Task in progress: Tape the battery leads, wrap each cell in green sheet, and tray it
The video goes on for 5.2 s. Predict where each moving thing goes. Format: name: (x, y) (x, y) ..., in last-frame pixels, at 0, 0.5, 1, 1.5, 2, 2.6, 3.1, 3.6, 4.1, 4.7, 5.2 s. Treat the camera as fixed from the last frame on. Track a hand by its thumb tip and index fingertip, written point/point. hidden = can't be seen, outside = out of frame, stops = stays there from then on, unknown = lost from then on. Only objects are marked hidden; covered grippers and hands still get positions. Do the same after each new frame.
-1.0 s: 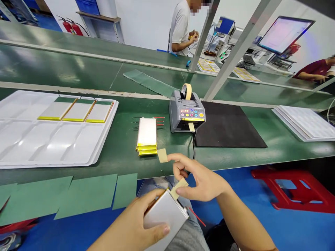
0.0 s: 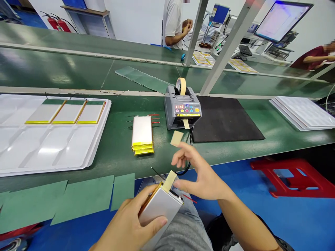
silver battery cell with yellow edge: (159, 212) (161, 202) (161, 207) (160, 204) (153, 222) (154, 223) (154, 216) (155, 207) (154, 210) (155, 217) (130, 248)
beige tape piece: (170, 181) (169, 190) (169, 195) (168, 194) (163, 187) (166, 189) (163, 186) (159, 194) (157, 203) (159, 212) (129, 218)
beige tape piece: (176, 138) (174, 152) (172, 151) (167, 150) (183, 184) (184, 201) (180, 190) (177, 191) (172, 196) (171, 200) (147, 213)
left hand: (162, 215)/(163, 185) (162, 210)/(163, 188) (161, 214)/(163, 185) (160, 214)/(163, 191) (166, 218)/(164, 185) (165, 222)/(165, 186) (160, 211)/(158, 184) (159, 210)/(154, 189) (155, 215)/(153, 195) (154, 219)/(155, 204) (135, 240)/(126, 220)
right hand: (175, 185)/(174, 147) (170, 191)/(173, 160) (172, 193)/(171, 159) (168, 196)/(166, 160) (183, 185)/(191, 181) (182, 209)/(190, 195) (177, 202)/(176, 183) (175, 193)/(173, 190) (176, 196)/(176, 193) (170, 203)/(170, 199) (141, 238)/(143, 219)

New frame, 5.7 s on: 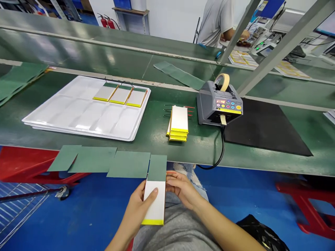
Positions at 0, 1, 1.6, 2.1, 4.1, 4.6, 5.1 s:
silver battery cell with yellow edge: (154, 199) (154, 198) (162, 203) (172, 207) (84, 90) (81, 90) (90, 85)
green insulation sheet: (157, 168) (157, 166) (181, 191) (179, 187) (90, 82) (93, 81) (96, 79)
left hand: (160, 187)/(157, 181) (154, 178)/(154, 190) (169, 210)/(162, 170) (180, 199)/(176, 192) (85, 82)/(81, 82) (98, 89)/(94, 81) (120, 88)/(117, 88)
right hand: (166, 181)/(164, 175) (160, 175)/(165, 175) (180, 176)/(187, 180) (180, 189)/(181, 191) unknown

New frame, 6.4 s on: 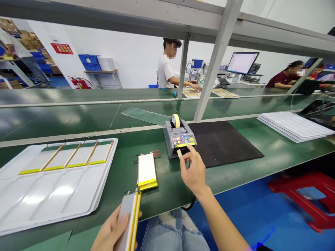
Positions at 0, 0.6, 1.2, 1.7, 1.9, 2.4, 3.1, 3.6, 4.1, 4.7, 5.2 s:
silver battery cell with yellow edge: hidden outside outside outside outside outside outside (154, 246) (154, 246) (153, 249) (153, 246)
beige tape piece: (180, 154) (173, 227) (172, 222) (163, 216) (161, 215) (166, 224) (160, 210) (161, 215) (161, 223) (161, 231) (158, 224)
beige tape piece: (191, 147) (155, 192) (155, 188) (174, 190) (181, 234) (179, 245) (174, 221) (169, 221) (168, 227) (169, 229) (169, 226)
right hand: (184, 159)/(189, 145) (171, 233)/(157, 198) (170, 235)/(156, 192) (179, 224)/(176, 199) (180, 236)/(186, 234) outside/(185, 238) (178, 236)/(168, 208) (171, 220)/(168, 217) (168, 226)/(169, 227) (172, 227)/(172, 234) (170, 222)/(167, 223)

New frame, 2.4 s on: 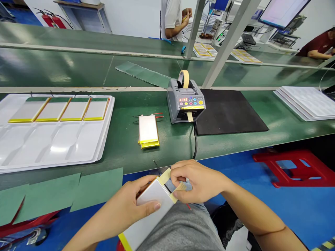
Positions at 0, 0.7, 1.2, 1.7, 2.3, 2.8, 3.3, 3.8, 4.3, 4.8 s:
silver battery cell with yellow edge: (148, 213) (148, 203) (153, 190) (153, 190) (152, 191) (152, 190) (154, 189) (156, 189) (156, 190) (154, 221)
beige tape piece: (165, 176) (160, 165) (160, 169) (160, 175) (160, 181) (158, 176) (159, 173) (156, 184) (158, 184) (148, 194)
beige tape piece: (177, 192) (173, 175) (169, 174) (168, 178) (168, 180) (168, 178) (166, 180) (163, 181) (163, 189) (163, 195)
left hand: (163, 203)/(167, 179) (160, 188)/(160, 170) (157, 191)/(151, 173) (155, 194)/(151, 178) (155, 195)/(153, 180) (156, 193)/(150, 180) (160, 192)/(156, 172) (159, 194)/(158, 177) (160, 196)/(160, 182) (155, 204)/(152, 198)
right hand: (177, 196)/(183, 187) (176, 185)/(167, 164) (171, 174)/(168, 171) (168, 178)/(169, 179) (172, 179)/(172, 184) (170, 175)/(167, 176) (162, 179)/(160, 175) (163, 179)/(162, 176) (162, 182)/(166, 184) (166, 170)/(160, 181)

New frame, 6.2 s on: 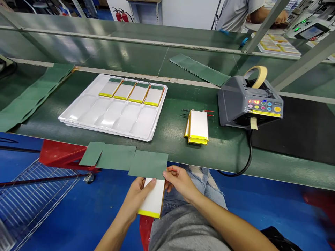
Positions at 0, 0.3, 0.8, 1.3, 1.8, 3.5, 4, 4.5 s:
silver battery cell with yellow edge: (153, 195) (154, 194) (154, 193) (173, 192) (179, 200) (89, 84) (98, 86) (88, 68)
green insulation sheet: (158, 166) (158, 165) (160, 170) (192, 190) (190, 180) (94, 76) (105, 78) (95, 59)
left hand: (159, 178)/(155, 180) (157, 172)/(154, 186) (155, 185)/(156, 174) (181, 199)/(173, 158) (184, 187)/(183, 179) (95, 82)/(88, 77) (101, 83)/(93, 78) (159, 86)/(158, 80)
right hand: (162, 172)/(164, 175) (160, 169)/(166, 174) (171, 180)/(172, 168) (183, 175)/(189, 178) (205, 175)/(174, 160) unknown

